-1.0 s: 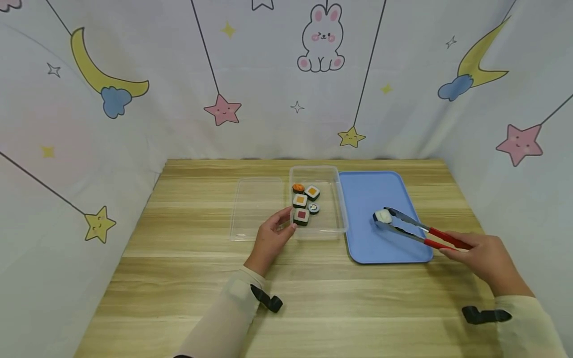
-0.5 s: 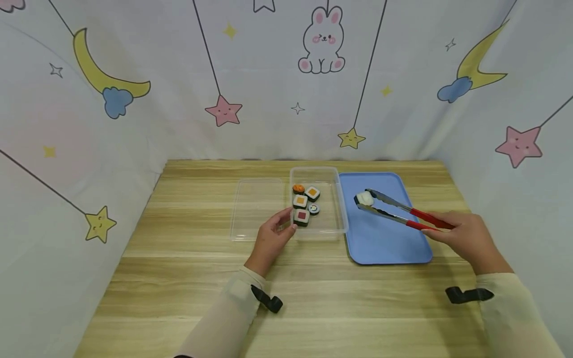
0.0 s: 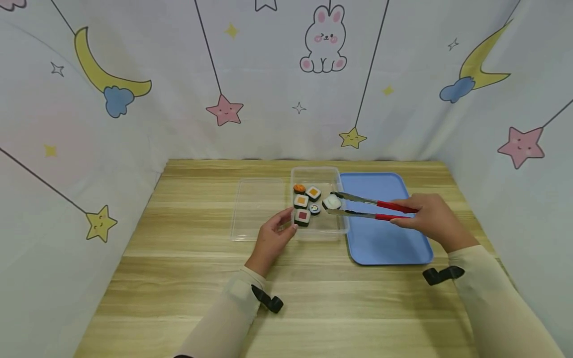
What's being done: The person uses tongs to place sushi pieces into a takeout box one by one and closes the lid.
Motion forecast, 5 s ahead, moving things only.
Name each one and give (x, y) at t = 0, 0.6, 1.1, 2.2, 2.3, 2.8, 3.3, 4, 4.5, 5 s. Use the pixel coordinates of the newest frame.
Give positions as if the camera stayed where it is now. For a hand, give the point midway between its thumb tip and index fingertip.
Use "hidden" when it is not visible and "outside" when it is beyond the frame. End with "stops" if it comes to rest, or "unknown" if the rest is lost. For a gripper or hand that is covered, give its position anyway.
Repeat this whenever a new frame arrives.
metal tongs with red handles: (378, 210) (361, 208) (353, 208) (401, 192) (416, 195) (440, 218) stops
white sushi piece with pale center: (331, 203) (321, 212) (318, 219) stops
left hand: (291, 216) (290, 216) (290, 217) (291, 216) (291, 216) (291, 216) (291, 216) (258, 202) (236, 198) (238, 200)
right hand: (384, 214) (367, 208) (357, 209) (402, 196) (414, 200) (436, 223) (433, 228) (413, 206) (302, 206) (257, 207)

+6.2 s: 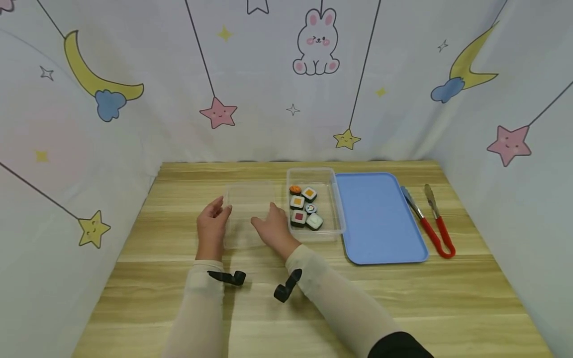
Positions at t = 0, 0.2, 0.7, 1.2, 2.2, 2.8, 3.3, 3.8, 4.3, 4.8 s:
clear plastic lid: (251, 215) (248, 211) (242, 206) (245, 203) (248, 194) (253, 187) (259, 186) (274, 189) (284, 193) (299, 193)
left hand: (224, 201) (221, 200) (213, 198) (215, 195) (217, 191) (223, 187) (230, 184) (244, 186) (254, 187) (268, 185)
right hand: (259, 208) (259, 206) (256, 206) (267, 197) (272, 190) (280, 184) (287, 181) (299, 181) (309, 181) (318, 181)

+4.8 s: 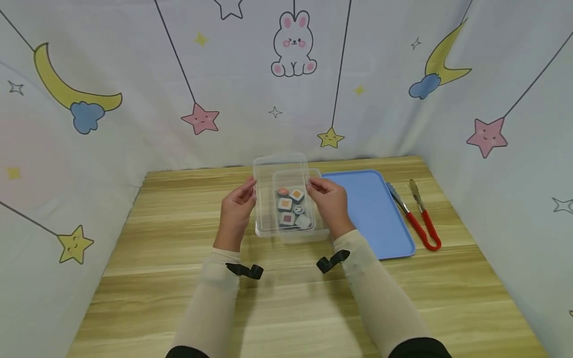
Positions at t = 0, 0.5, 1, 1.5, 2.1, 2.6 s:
clear plastic lid: (284, 195) (296, 196) (300, 198) stops
left hand: (253, 188) (268, 191) (276, 195) (278, 198) (278, 198) (285, 190)
right hand: (302, 182) (311, 183) (316, 188) (317, 191) (317, 193) (311, 184)

